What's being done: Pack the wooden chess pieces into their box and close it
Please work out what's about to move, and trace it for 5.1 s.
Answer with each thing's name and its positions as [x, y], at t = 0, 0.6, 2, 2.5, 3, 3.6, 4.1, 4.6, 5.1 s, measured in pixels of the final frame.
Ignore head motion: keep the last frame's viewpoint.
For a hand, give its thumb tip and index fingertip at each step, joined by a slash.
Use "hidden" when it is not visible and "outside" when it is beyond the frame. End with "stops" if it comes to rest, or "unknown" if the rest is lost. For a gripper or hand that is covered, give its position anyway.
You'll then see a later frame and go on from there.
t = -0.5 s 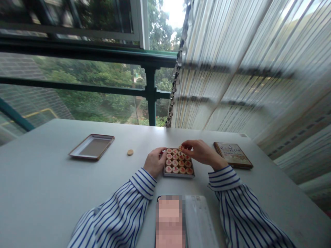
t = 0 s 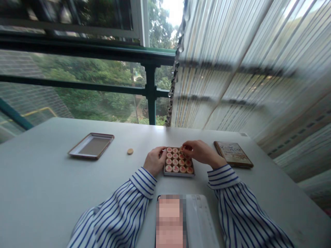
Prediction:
right hand: [183, 150]/[183, 150] [183, 150]/[183, 150] [182, 152]/[181, 151] [183, 151]/[180, 151] [184, 151]/[181, 151] [184, 150]/[181, 151] [185, 148]/[182, 147] [188, 140]/[184, 139] [185, 140]/[182, 139]

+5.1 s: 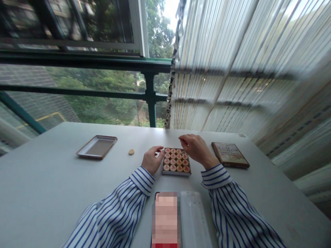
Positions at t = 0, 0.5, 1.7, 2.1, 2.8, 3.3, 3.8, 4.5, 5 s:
round wooden chess piece: [131, 152] hidden [131, 153] [133, 150] [147, 151] [164, 144] [171, 143] stops
left hand: [164, 151]/[164, 148] [147, 149]/[147, 146] [132, 151]/[133, 147] [136, 151]/[134, 145] [149, 152]/[146, 146] [167, 146]/[165, 141] [173, 146]/[172, 143] [173, 142]/[174, 143] [172, 140]/[173, 142]
right hand: [181, 141]/[178, 140] [169, 150]/[167, 150] [161, 158]/[160, 155] [163, 157]/[161, 154] [171, 149]/[170, 147] [179, 143]/[176, 140] [182, 141]/[179, 139] [180, 142]/[176, 141] [177, 144]/[174, 143]

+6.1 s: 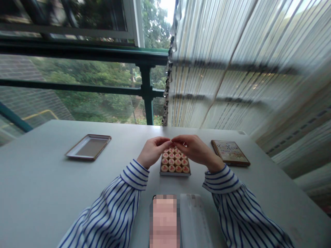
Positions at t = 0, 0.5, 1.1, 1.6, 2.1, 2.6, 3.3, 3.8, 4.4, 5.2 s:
round wooden chess piece: [172, 143] [172, 142] [172, 143] [172, 143] [176, 142] [180, 142] [184, 147] stops
left hand: [173, 142]/[172, 141] [173, 142]/[171, 141] [173, 141]/[172, 141] [172, 142]/[172, 142] [162, 145]/[162, 142] [163, 146]/[164, 143] stops
right hand: [176, 144]/[170, 144] [177, 143]/[171, 139] [174, 146]/[171, 142] [174, 146]/[171, 143] [177, 144]/[176, 142] [181, 143]/[181, 143] [184, 148]/[183, 149] stops

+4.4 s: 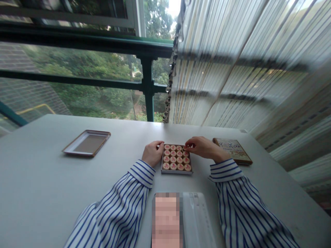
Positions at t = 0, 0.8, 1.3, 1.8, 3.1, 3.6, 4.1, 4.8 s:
right hand: [186, 148]/[186, 148] [186, 148]/[185, 148] [187, 149]/[185, 149] [187, 149]/[185, 149] [187, 149]/[185, 149] [181, 147]/[178, 146] [181, 148]/[179, 147] [189, 146]/[186, 146]

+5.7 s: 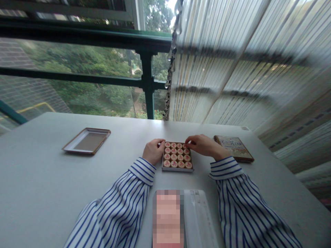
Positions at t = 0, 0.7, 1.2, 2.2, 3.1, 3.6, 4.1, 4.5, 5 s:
left hand: [165, 142]/[166, 141] [164, 142]/[166, 141] [165, 141]/[165, 140] [162, 168]/[165, 157] [138, 164]/[140, 153] [82, 156]/[84, 148] [64, 148]/[63, 144] [68, 147]/[70, 143] [69, 149]/[71, 142]
right hand: [187, 145]/[186, 144] [187, 145]/[185, 145] [190, 143]/[187, 140] [191, 171]/[187, 154] [179, 155]/[178, 142] [129, 153]/[130, 144] [108, 148]/[111, 150] [110, 137]/[111, 133] [111, 134]/[109, 137]

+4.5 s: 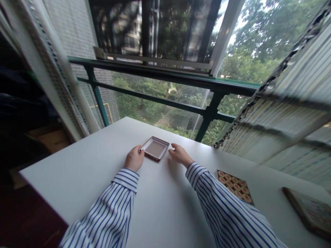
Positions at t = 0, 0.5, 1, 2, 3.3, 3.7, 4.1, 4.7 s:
brown box lid with white interior: [155, 148] [155, 149] [157, 148] [194, 162] [239, 177] [243, 182] [241, 183] [232, 175]
left hand: [143, 149]/[142, 146] [142, 151]/[143, 146] [141, 147]/[139, 144] [173, 153]/[172, 149] [207, 169]/[203, 161] [223, 186]/[219, 169] [221, 185]/[219, 172] [219, 182]/[216, 173]
right hand: [171, 150]/[169, 147] [171, 148]/[167, 149] [174, 149]/[169, 148] [217, 166]/[212, 161] [272, 195]/[262, 180] [273, 198]/[262, 181] [272, 198]/[264, 180] [266, 195]/[258, 179]

